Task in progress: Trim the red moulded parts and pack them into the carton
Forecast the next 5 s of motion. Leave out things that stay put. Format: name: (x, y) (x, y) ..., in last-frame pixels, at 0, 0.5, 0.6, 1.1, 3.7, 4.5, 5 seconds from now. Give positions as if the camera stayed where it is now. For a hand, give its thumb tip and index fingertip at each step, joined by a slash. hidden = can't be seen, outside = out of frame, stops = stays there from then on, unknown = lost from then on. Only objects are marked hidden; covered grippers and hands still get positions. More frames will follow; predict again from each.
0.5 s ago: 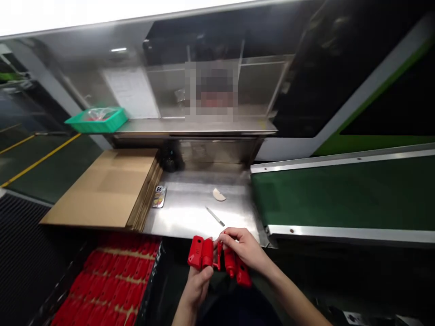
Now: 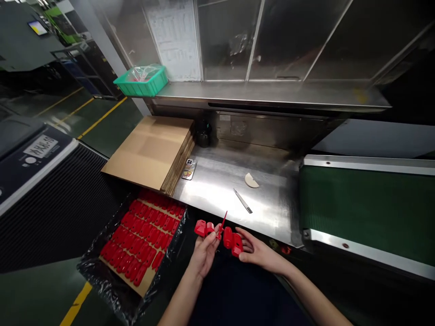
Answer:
red hinged plastic case: (205, 228) (211, 186) (213, 181) (219, 181) (238, 190) (238, 197) (251, 200)
red hinged plastic case: (232, 242) (245, 195) (249, 198) (265, 196) stops
thin red plastic runner: (222, 226) (225, 192) (227, 187) (231, 181) hidden hidden hidden
slim metal utility knife: (243, 201) (243, 201) (243, 201) (243, 201) hidden (244, 193) (251, 199)
left hand: (214, 232)/(210, 226) (214, 190)/(221, 188) (210, 185)/(223, 181) (223, 185)/(227, 182) (242, 202)/(230, 175) (246, 213)/(233, 183) (256, 225)/(250, 184)
right hand: (240, 257)/(233, 227) (252, 191)/(236, 196) (258, 189)/(242, 203) (265, 200)/(275, 192) (238, 182)/(235, 188) (242, 188)/(241, 194) (262, 186)/(256, 194)

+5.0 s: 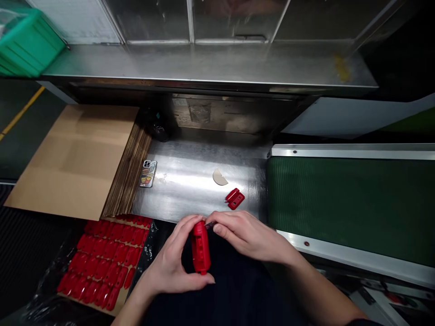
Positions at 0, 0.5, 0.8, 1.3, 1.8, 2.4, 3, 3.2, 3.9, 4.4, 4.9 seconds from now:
red hinged plastic case: (200, 247) (199, 252) (198, 254) (198, 258) (198, 257) (194, 255) (193, 255) (193, 255) (194, 255) stops
slim metal utility knife: (209, 225) (204, 231) (203, 234) (203, 241) (202, 239) hidden hidden hidden hidden (204, 222) (207, 237)
left hand: (210, 278)/(200, 219) (209, 278)/(196, 222) (210, 282)/(196, 224) (211, 289)/(197, 229) (209, 286)/(197, 227) (205, 281)/(194, 226) (205, 281)/(193, 225) (205, 282)/(192, 224) (205, 282)/(194, 225) (206, 282)/(193, 226) (210, 281)/(196, 224)
right hand: (213, 226)/(209, 233) (206, 234)/(211, 238) (205, 237)/(212, 239) (204, 243)/(210, 244) (203, 241)/(208, 243) (199, 240)/(205, 241) (198, 240)/(203, 241) (197, 239)/(203, 241) (198, 240)/(204, 241) (202, 229)/(210, 236) (201, 241)/(199, 240)

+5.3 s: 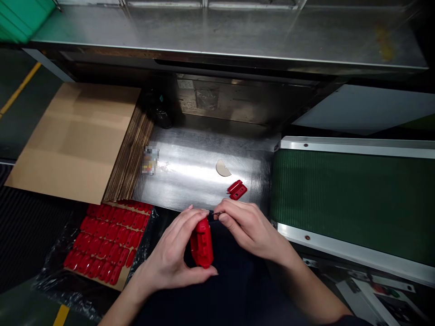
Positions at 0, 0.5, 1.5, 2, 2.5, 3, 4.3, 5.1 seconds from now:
red hinged plastic case: (202, 243) (204, 241) (160, 207) (159, 201) (156, 200) (159, 199) (157, 201) (198, 192)
slim metal utility knife: (216, 215) (222, 211) (215, 186) stops
beige half-round wiping pad: (223, 169) (223, 169) (212, 173) (186, 196) (184, 203) (195, 199) (211, 166) (222, 167)
left hand: (214, 268)/(204, 214) (213, 269)/(204, 214) (150, 217)/(153, 186) (173, 211)/(145, 185) (172, 208)/(144, 184) (178, 215)/(146, 188) (146, 213)/(150, 186) (180, 198)/(175, 189)
right hand: (218, 218)/(215, 221) (223, 213)/(212, 212) (211, 172)/(213, 178) (187, 207)/(190, 206) (184, 209)/(187, 206) (193, 210)/(199, 207) (210, 171)/(213, 170) (198, 195)/(198, 198)

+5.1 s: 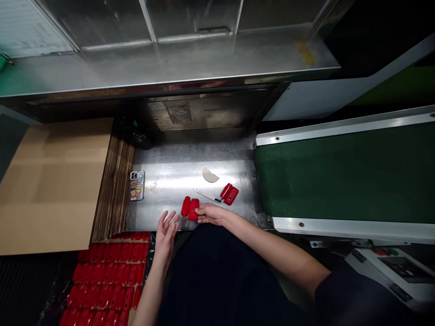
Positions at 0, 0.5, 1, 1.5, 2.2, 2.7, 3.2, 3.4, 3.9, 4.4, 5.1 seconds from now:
red hinged plastic case: (190, 208) (176, 199) stops
red hinged plastic case: (229, 194) (229, 194) (228, 193) (184, 226) (174, 239) (186, 261) (182, 264) (182, 266) (185, 272) (184, 271) (182, 270)
slim metal utility knife: (207, 197) (207, 197) (207, 197) (207, 197) (206, 191) (193, 234) (186, 245) (185, 247) hidden hidden (205, 225)
left hand: (173, 220)/(168, 210) (185, 229)/(185, 226) (195, 222)/(195, 220) (191, 237)/(179, 209) (186, 259)/(172, 219) (202, 279)/(182, 231) (203, 285)/(180, 235) (202, 286)/(180, 236) (202, 292)/(188, 241) unknown
right hand: (191, 210)/(192, 214) (196, 206)/(198, 207) (226, 204)/(235, 184) (188, 257)/(180, 206) (206, 195)/(206, 197) (197, 234)/(203, 244) (190, 242)/(200, 249) (190, 245)/(196, 249) (194, 252)/(203, 255) (197, 255)/(205, 258) (202, 208)/(207, 219)

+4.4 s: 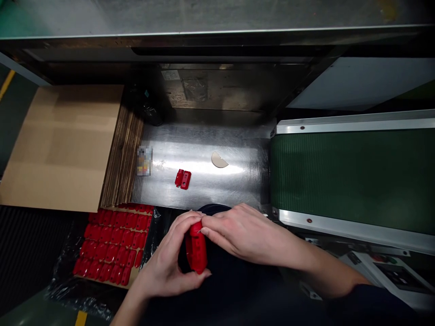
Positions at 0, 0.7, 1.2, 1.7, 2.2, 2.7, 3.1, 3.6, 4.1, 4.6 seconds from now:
red hinged plastic case: (196, 245) (195, 245) (192, 236) (174, 213) (161, 201) (158, 199) (158, 197) (158, 200) (190, 215) (197, 222)
slim metal utility knife: hidden (226, 204) (221, 184) (219, 181) stops
beige half-round wiping pad: (219, 160) (219, 160) (219, 160) (217, 159) (206, 181) (184, 194) (184, 193) (199, 170) (225, 159) (225, 159)
right hand: (204, 233)/(210, 236) (212, 189)/(215, 200) (212, 183)/(210, 182) (215, 164)/(221, 156) (201, 174)/(200, 177) (183, 202)/(185, 199) (182, 201)/(185, 198) (199, 173)/(200, 171) (202, 169)/(200, 170) (200, 208)/(197, 205)

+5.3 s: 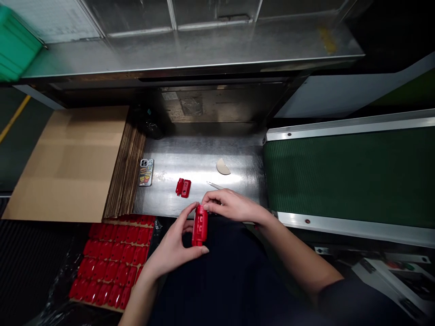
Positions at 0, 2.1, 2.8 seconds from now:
red hinged plastic case: (200, 225) outside (181, 321)
orange-handled cutting pliers: hidden (253, 251) outside
left hand: (206, 246)/(196, 204) outside/(160, 311) (179, 313)/(181, 310)
right hand: (203, 207)/(203, 211) (253, 257)/(257, 253) outside

